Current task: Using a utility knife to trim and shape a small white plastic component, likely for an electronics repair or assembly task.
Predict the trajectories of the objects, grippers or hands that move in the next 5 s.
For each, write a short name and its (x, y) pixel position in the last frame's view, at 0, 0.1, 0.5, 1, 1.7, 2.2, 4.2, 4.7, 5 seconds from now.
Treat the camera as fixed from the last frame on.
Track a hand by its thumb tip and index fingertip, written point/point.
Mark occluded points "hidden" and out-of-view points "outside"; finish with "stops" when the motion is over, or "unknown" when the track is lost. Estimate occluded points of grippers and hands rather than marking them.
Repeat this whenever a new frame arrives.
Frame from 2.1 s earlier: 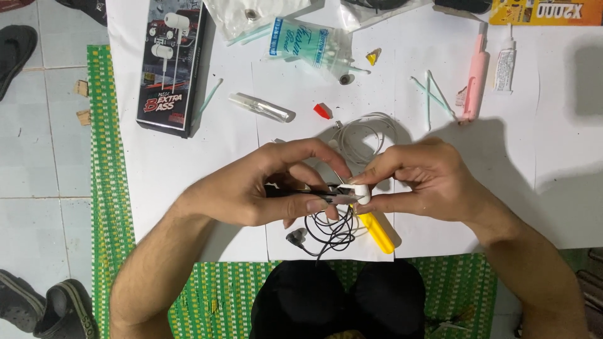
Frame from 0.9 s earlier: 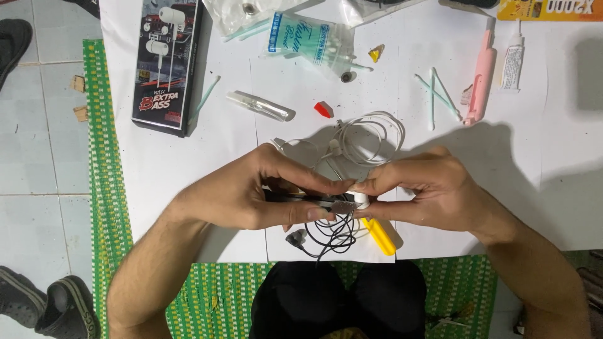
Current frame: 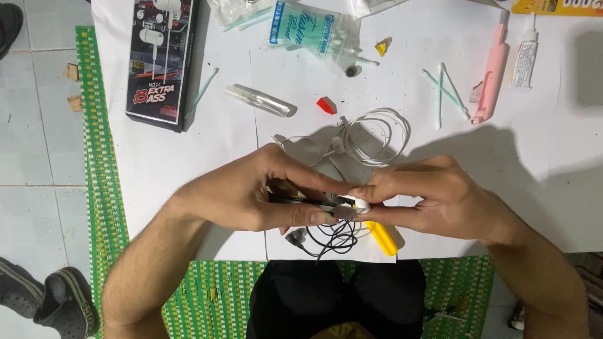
yellow and black utility knife: (294, 199) (294, 199) (296, 201) (292, 192) (267, 203) (240, 209) hidden (264, 210) (248, 236)
white wired earphones: (359, 204) (359, 205) (358, 206) (360, 190) (349, 166) (338, 155) hidden hidden (395, 208)
left hand: (317, 229)/(345, 204) (316, 229)/(344, 205) (316, 230)/(344, 204) (317, 220)/(343, 190) (304, 199)/(331, 178) (282, 190)/(305, 188) unknown
right hand: (370, 220)/(371, 199) (370, 223)/(370, 201) (369, 224)/(370, 203) (369, 205)/(377, 189) (355, 192)/(352, 163) (351, 171)/(341, 141) unknown

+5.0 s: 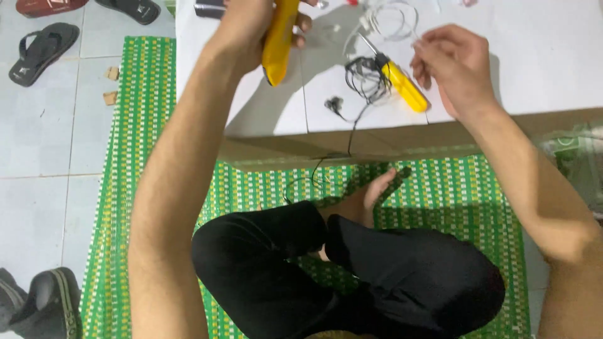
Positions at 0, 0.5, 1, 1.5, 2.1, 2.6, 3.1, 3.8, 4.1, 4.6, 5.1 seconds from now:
yellow and black utility knife: (281, 38) outside outside (309, 16) (339, 21) (318, 11) (313, 7) (313, 3) (313, 9) (311, 3) (310, 4)
white wired earphones: (416, 42) (411, 43) (389, 16) (360, 39) (366, 43) (357, 47) (361, 48) (362, 45) (362, 44) (362, 40) (361, 39)
left hand: outside outside outside outside/(332, 12) (350, 4)/(353, 30) (331, 12)/(349, 8) (325, 16)/outside (325, 18)/outside (323, 26)/(347, 1) (329, 20)/outside (325, 20)/outside
right hand: (418, 50)/(419, 45) (414, 54)/(412, 43) (395, 34)/(390, 12) (362, 52)/(362, 30) (367, 56)/(365, 34) (363, 60)/(358, 37) (369, 63)/(368, 39) (373, 60)/(370, 36) (372, 59)/(369, 35) (372, 55)/(368, 31) (372, 55)/(365, 30)

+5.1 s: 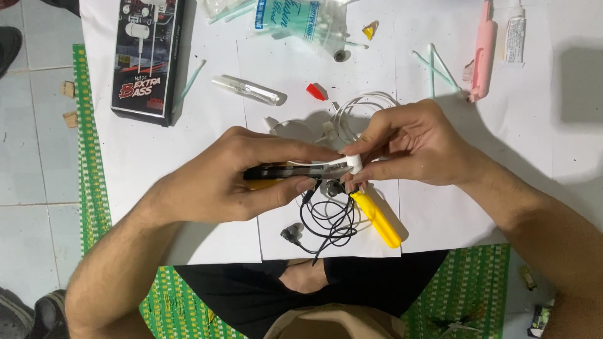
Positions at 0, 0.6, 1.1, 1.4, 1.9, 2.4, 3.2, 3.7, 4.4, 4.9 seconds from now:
yellow and black utility knife: (281, 173) (279, 176) (281, 176) (280, 174) (276, 178) (291, 136) (351, 108) (404, 95) (400, 110) (396, 114)
white wired earphones: (353, 163) (354, 166) (353, 167) (351, 166) (346, 167) (335, 89) (401, 23) (368, 85) (367, 137) (357, 140)
left hand: (301, 196)/(328, 165) (300, 202)/(328, 170) (301, 201)/(327, 172) (302, 198)/(328, 171) (303, 202)/(325, 172) (327, 128)/(326, 91) (338, 76)/(349, 52) (333, 88)/(352, 84) (342, 136)/(353, 141) (356, 162)/(358, 178)
right hand: (366, 183)/(357, 158) (369, 185)/(358, 161) (367, 185)/(357, 161) (365, 184)/(353, 159) (356, 184)/(353, 165) (352, 157)/(338, 117) (353, 147)/(342, 103) (382, 94)/(365, 74) (366, 137)/(361, 113) (370, 127)/(357, 115)

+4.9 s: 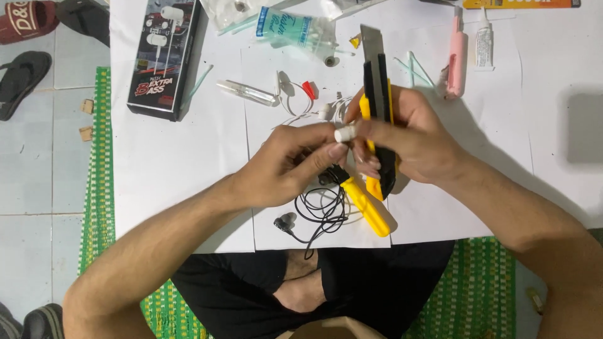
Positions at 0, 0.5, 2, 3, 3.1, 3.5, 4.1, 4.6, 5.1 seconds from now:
yellow and black utility knife: (379, 113) (371, 150) (366, 156) (369, 159) stops
white wired earphones: (345, 134) (326, 121) (320, 116) (324, 116) (326, 116) (328, 121) (320, 106) (327, 111) (332, 117)
left hand: (341, 148)/(346, 165) (325, 136)/(327, 141) (322, 129)/(319, 136) (324, 130)/(323, 132) (324, 132)/(324, 133) (328, 137)/(324, 142) (316, 125)/(318, 115) (328, 130)/(326, 129) (331, 139)/(328, 141)
right hand: (356, 123)/(347, 116) (359, 162)/(357, 160) (353, 164)/(364, 183) (349, 160)/(367, 188) (349, 161)/(369, 189) (348, 156)/(372, 188) (346, 154)/(371, 188) (346, 156)/(373, 190) (349, 157)/(351, 175)

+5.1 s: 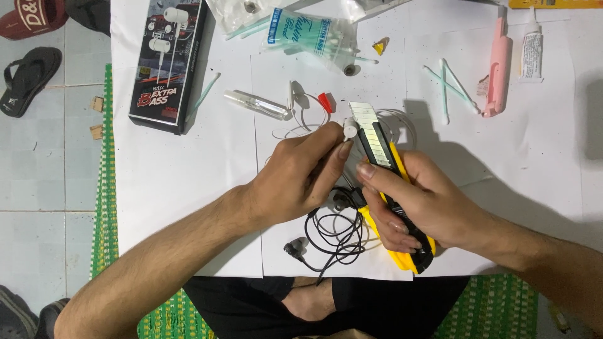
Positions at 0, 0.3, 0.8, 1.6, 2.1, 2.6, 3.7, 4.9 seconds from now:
yellow and black utility knife: (389, 179) (390, 177) (388, 175) (387, 178) (389, 179) (389, 182) (405, 176) (405, 152)
white wired earphones: (350, 130) (351, 126) (338, 105) (348, 118) (352, 126) (343, 114) (331, 99) (363, 152)
left hand: (347, 155)/(344, 157) (347, 150)/(342, 156) (337, 125)/(338, 129) (346, 138)/(346, 144) (350, 147)/(343, 157) (339, 133)/(340, 137) (325, 118)/(333, 142) (355, 168)/(353, 181)
right hand: (366, 175)/(368, 194) (367, 169)/(385, 203) (366, 165)/(378, 196) (362, 169)/(376, 203) (366, 169)/(373, 196) (365, 172)/(385, 211) (379, 169)/(394, 205) (381, 161)/(366, 157)

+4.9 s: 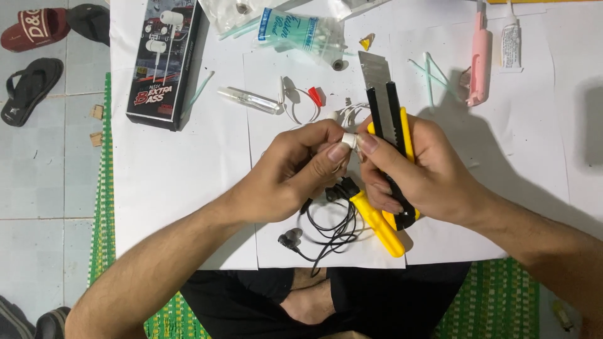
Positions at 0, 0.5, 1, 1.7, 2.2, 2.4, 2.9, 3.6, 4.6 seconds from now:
yellow and black utility knife: (390, 139) (391, 136) (370, 159) (371, 160) (370, 163) (371, 164) (373, 162) stops
white wired earphones: (350, 140) (350, 145) (325, 116) (323, 115) (322, 115) (323, 119) (331, 113) (326, 102) (338, 112)
left hand: (341, 154)/(341, 168) (348, 171)/(342, 174) (334, 136)/(327, 130) (330, 137)/(328, 138) (329, 134)/(327, 127) (328, 137)/(329, 128) (332, 133)/(331, 127) (332, 119)/(331, 117) (339, 131)/(336, 124)
right hand: (367, 149)/(354, 146) (367, 150)/(359, 145) (355, 170)/(352, 175) (356, 170)/(359, 180) (354, 176)/(363, 185) (354, 176)/(367, 187) (351, 172)/(369, 188) (354, 169)/(368, 184) (355, 170)/(373, 187)

